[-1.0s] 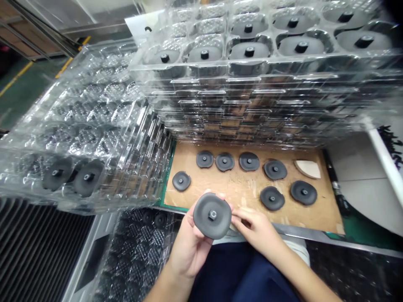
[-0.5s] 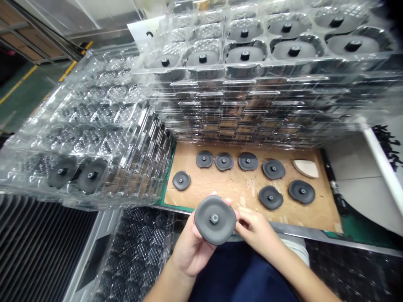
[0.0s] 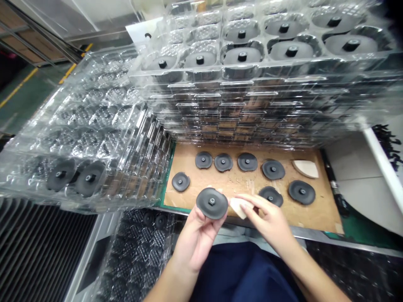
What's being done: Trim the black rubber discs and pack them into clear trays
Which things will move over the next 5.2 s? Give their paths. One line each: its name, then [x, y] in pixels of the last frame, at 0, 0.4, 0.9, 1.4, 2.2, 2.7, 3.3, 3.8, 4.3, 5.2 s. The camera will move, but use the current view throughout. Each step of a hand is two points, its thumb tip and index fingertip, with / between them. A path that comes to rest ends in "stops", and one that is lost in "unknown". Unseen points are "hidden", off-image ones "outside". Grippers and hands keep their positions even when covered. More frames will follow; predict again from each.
black rubber disc: [212, 203] [215, 208] [229, 221] [228, 223] [226, 223] [224, 223] [216, 205] [215, 214] [217, 215] [222, 215]
cream wedge-shaped sponge: [239, 207] [219, 220] [227, 198] [233, 188] [222, 206] [212, 201] [200, 213] [234, 220] [229, 206] [224, 192]
left hand: [202, 205]/[211, 191] [223, 211]/[220, 193] [228, 223]/[228, 194] [224, 232]/[232, 200] unknown
right hand: [242, 203]/[234, 198] [218, 217]/[204, 216] [252, 215]/[230, 207] [244, 190]/[226, 188] [230, 218]/[208, 218] [239, 205]/[219, 205] [226, 227]/[208, 214] [238, 221]/[222, 217] [220, 202]/[203, 205] [250, 205]/[243, 203]

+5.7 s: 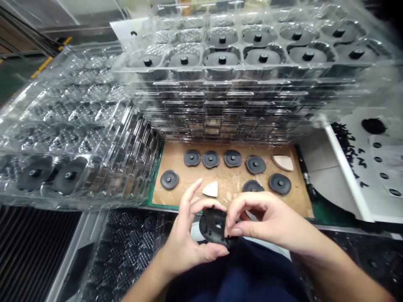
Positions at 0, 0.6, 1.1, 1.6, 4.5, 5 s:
black rubber disc: [217, 227] [233, 232] [247, 230] [254, 233] hidden hidden
black rubber disc: hidden hidden hidden hidden outside [210, 200]
left hand: [227, 248]/[206, 182] [255, 269]/[231, 187] [273, 267]/[257, 183] [285, 278]/[257, 183] [234, 215]/[235, 205] [202, 206]/[202, 187]
right hand: [227, 232]/[229, 231] [252, 247]/[251, 239] [271, 243]/[274, 236] [286, 245]/[291, 246] [360, 149]/[366, 106] [212, 214]/[207, 185]

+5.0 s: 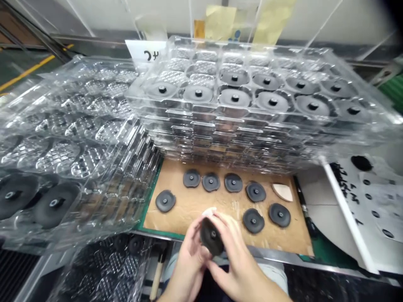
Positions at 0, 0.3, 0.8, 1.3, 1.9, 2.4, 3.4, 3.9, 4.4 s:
black rubber disc: [212, 237] [178, 213] [174, 206] [181, 215] [186, 222] [185, 229] [211, 251] [229, 260] [236, 278]
cream wedge-shaped sponge: [210, 211] [209, 218] [206, 208] [200, 216] [215, 202] [204, 241] [214, 280] [245, 243] hidden
left hand: [204, 247]/[203, 218] [166, 216]/[174, 200] [165, 215]/[169, 194] [178, 227]/[176, 201] [182, 237]/[177, 205] [182, 247]/[179, 209] [221, 270]/[213, 226] [224, 279]/[221, 226] [233, 287]/[239, 250]
right hand: [213, 253]/[210, 219] [208, 226]/[210, 217] [205, 213]/[199, 203] [199, 223]/[187, 215] [210, 218]/[199, 207] [205, 247]/[193, 235] [221, 272]/[202, 267] [256, 253]/[241, 245] [248, 261]/[224, 265]

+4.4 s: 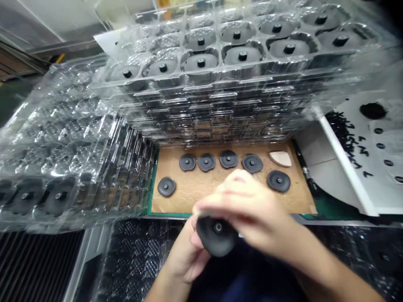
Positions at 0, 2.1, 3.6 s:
black rubber disc: [217, 232] hidden [197, 225]
right hand: [220, 213]/[199, 220] [196, 207]/[179, 213] [213, 193]/[199, 193]

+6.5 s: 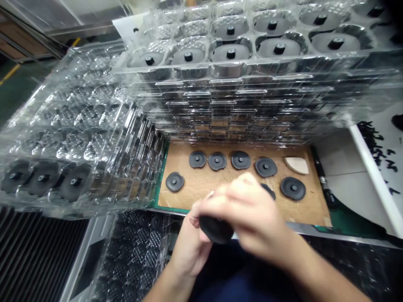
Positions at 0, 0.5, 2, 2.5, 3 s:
black rubber disc: [216, 225] [208, 205] [218, 229] [225, 235] [209, 213]
cream wedge-shaped sponge: hidden [238, 191] [262, 202] [230, 219] [182, 245]
left hand: [220, 225]/[218, 203] [205, 210]/[204, 187] [223, 236]/[224, 203] [223, 241]/[227, 210] [204, 211]/[209, 203]
right hand: [222, 207]/[200, 215] [234, 197]/[225, 185] [258, 207]/[244, 197] [229, 220]/[205, 230] [204, 226]/[186, 231]

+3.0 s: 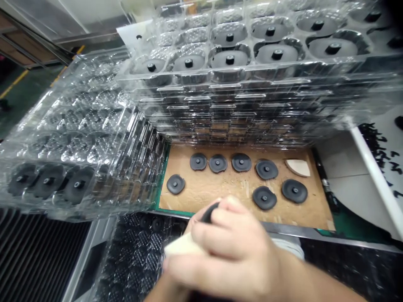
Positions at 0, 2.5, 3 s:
black rubber disc: [210, 215] [211, 236] [196, 225]
cream wedge-shaped sponge: [183, 247] [187, 222] [218, 197]
left hand: [205, 213]/[210, 205] [207, 232]/[216, 207] [176, 230]/[198, 202]
right hand: [204, 228]/[187, 233] [218, 213]/[197, 219] [227, 195]/[218, 191]

